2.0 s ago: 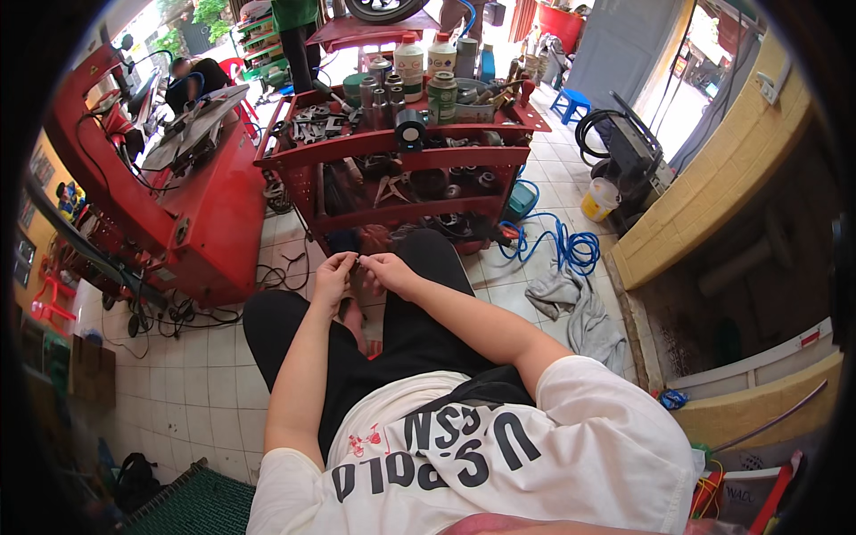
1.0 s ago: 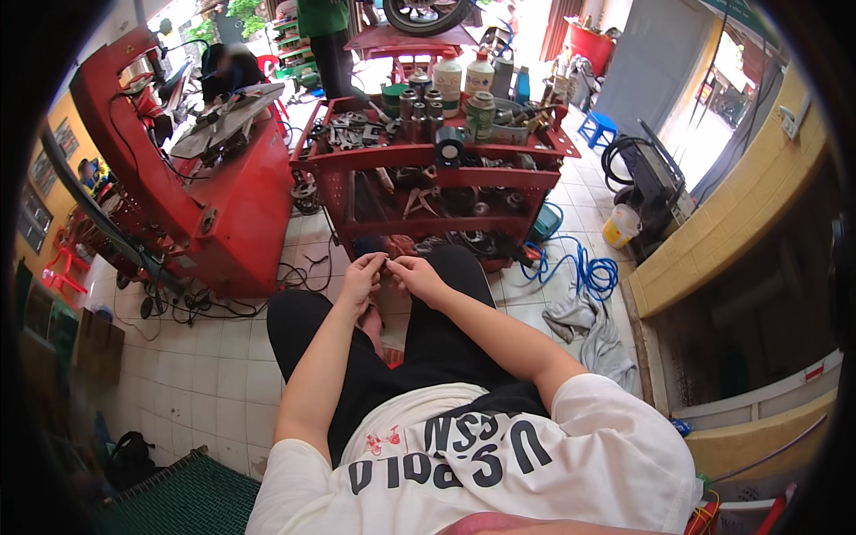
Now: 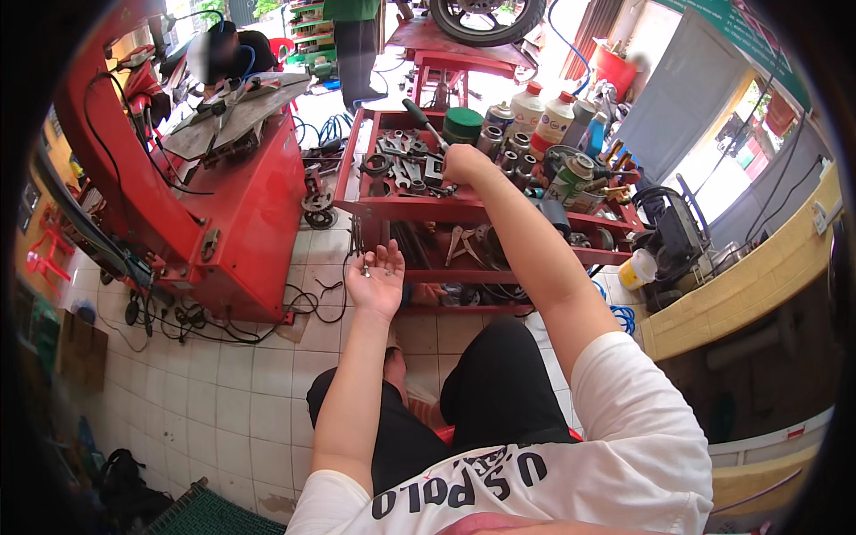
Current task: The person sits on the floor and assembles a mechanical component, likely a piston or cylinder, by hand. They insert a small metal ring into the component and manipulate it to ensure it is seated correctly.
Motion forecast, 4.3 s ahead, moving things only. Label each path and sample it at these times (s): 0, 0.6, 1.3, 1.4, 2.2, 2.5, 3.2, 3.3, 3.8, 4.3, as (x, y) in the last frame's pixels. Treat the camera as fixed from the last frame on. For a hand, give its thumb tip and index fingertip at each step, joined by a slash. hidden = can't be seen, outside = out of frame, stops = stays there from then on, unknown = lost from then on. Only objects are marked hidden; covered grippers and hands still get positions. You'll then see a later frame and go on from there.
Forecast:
small silver bolt: (365, 270) (367, 271) (367, 272) (368, 272) (366, 270) (376, 266) (403, 256) stops
small dark metal socket: hidden hidden hidden hidden (397, 276) (403, 264) (416, 259) stops
left hand: (365, 254)/(369, 261) (367, 257)/(371, 263) (368, 257)/(370, 264) (368, 256)/(370, 263) (364, 255)/(368, 263) (370, 255)/(378, 257) (395, 256)/(399, 264) (393, 255)/(397, 265) (395, 256)/(388, 271) (396, 256)/(390, 271)
right hand: (450, 180)/(452, 168) (439, 196)/(445, 181) (436, 186)/(447, 184) (437, 184)/(447, 183) (389, 280)/(393, 268) (401, 269)/(403, 262) (410, 262)/(405, 251) stops

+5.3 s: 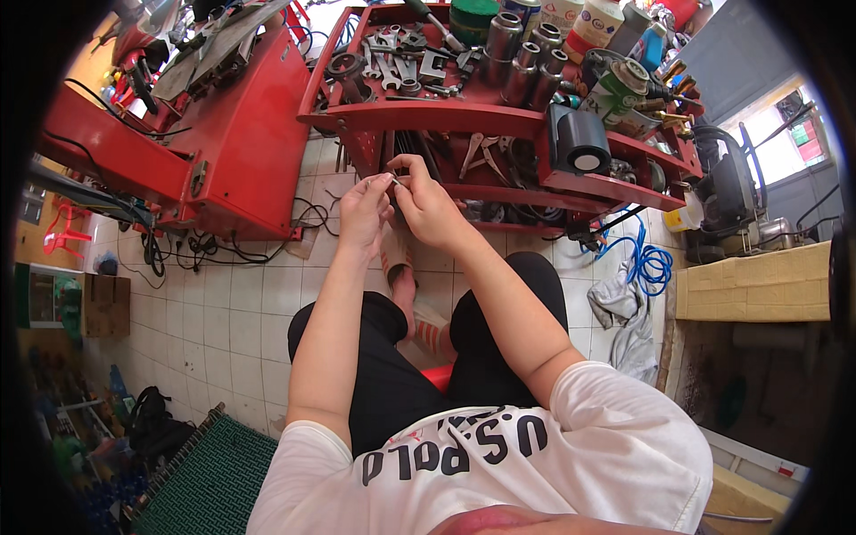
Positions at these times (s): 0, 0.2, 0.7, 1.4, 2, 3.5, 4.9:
small silver bolt: (393, 178) (395, 178) (396, 178) (391, 182) (376, 182) stops
left hand: (385, 179)/(391, 178) (383, 177)/(391, 176) (385, 175)/(393, 175) (377, 183)/(383, 184) (363, 176)/(370, 176) stops
right hand: (399, 186)/(398, 165) (399, 186)/(399, 165) (400, 186)/(397, 165) (400, 193)/(400, 165) (391, 199)/(395, 182) (394, 189)/(392, 197) (390, 187)/(388, 189)

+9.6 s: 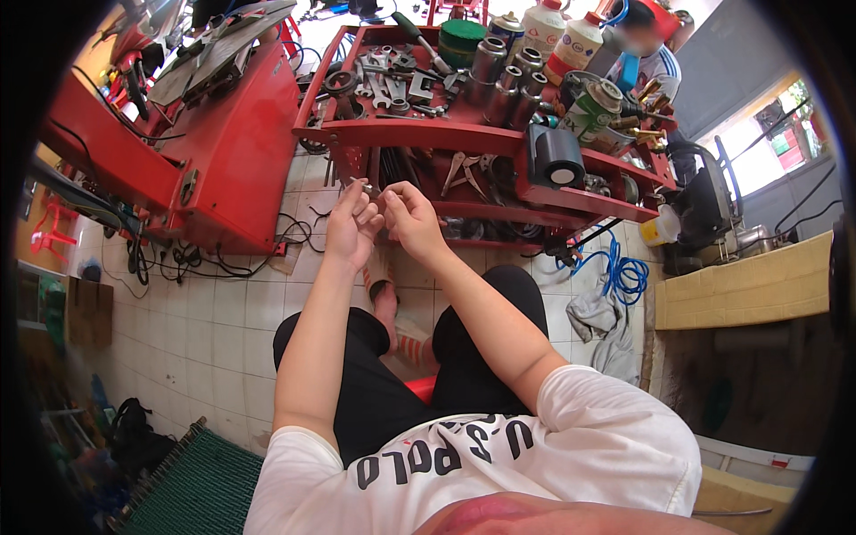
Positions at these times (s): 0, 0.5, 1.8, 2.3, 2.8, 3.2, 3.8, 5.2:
slotted metal cylinder with toothed end: (344, 94) (344, 94) (344, 94) (344, 94) (344, 94) (344, 94) (344, 94) (367, 72)
left hand: (354, 183)/(364, 184) (356, 178)/(360, 185) (353, 179)/(377, 184) (355, 179)/(378, 183) (351, 180)/(374, 182) (376, 191)/(391, 184) (367, 186)/(378, 176) (367, 189)/(378, 180)
right hand: (389, 194)/(382, 199) (382, 199)/(384, 191) (430, 120)/(429, 111) (426, 116)/(424, 109) (412, 100)/(415, 93) (414, 227)/(418, 227) (411, 96)/(405, 97) (356, 99)/(375, 65)

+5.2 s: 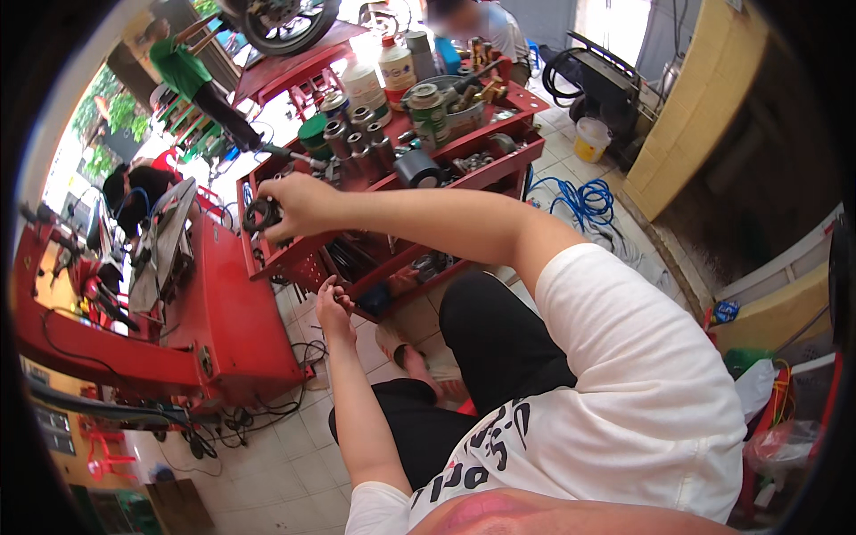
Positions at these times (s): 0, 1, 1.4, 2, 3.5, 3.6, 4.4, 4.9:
slotted metal cylinder with toothed end: (263, 215) (509, 303) (499, 310) (413, 345) (432, 401) (434, 401) (427, 392) (446, 407)
small silver bolt: hidden hidden hidden hidden (380, 420) (386, 422) (408, 420) (407, 430)
left hand: (329, 286)/(333, 275) (420, 299)/(424, 293) (421, 307)/(426, 298) (360, 381)/(361, 371) (382, 430)/(373, 418) (386, 431)/(378, 419) (407, 427)/(397, 419) (409, 437)/(395, 432)
right hand: (269, 237)/(266, 206) (522, 325)/(513, 297) (513, 332)/(504, 304) (425, 367)/(410, 324) (439, 414)/(409, 390) (443, 412)/(409, 389) (430, 406)/(401, 375) (457, 414)/(421, 393)

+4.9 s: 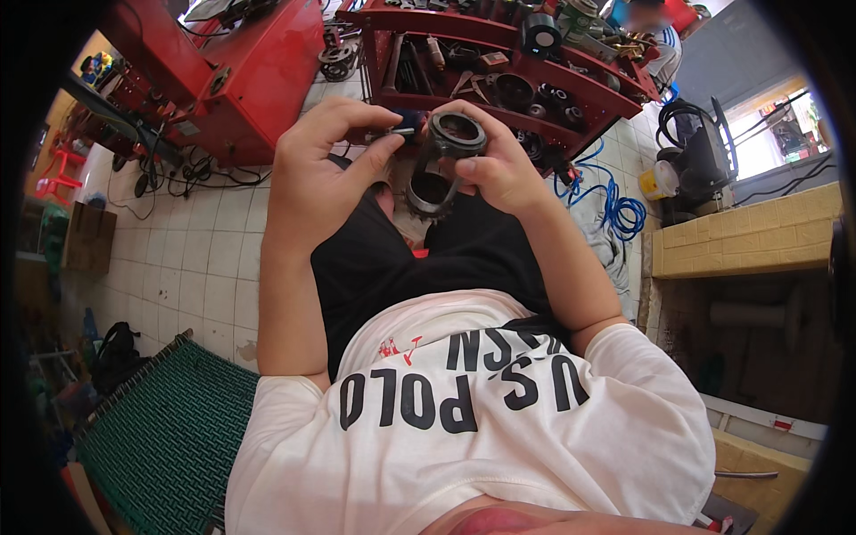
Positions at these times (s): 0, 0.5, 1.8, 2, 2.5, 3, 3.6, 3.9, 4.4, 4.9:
slotted metal cylinder with toothed end: (443, 160) (455, 200) (424, 192) (421, 195) (396, 158) (383, 165) (406, 235) (405, 244) (403, 240) (403, 235)
small silver bolt: (403, 131) (419, 146) hidden hidden hidden hidden hidden hidden hidden hidden
left hand: (395, 143)/(392, 121) (411, 157)/(407, 135) (414, 160)/(431, 135) (404, 169)/(429, 142) (376, 147)/(409, 110) (354, 153)/(396, 98) (442, 220)/(462, 149) (464, 230)/(474, 183) (446, 236)/(462, 214) (451, 222)/(464, 206)
right hand: (453, 167)/(433, 129) (494, 159)/(419, 158) (424, 153)/(416, 166) (421, 164)/(415, 174) (494, 123)/(476, 112) (481, 152)/(464, 147) (463, 183)/(470, 172) (459, 220)/(464, 202) (469, 220)/(464, 197) (462, 201)/(451, 186)

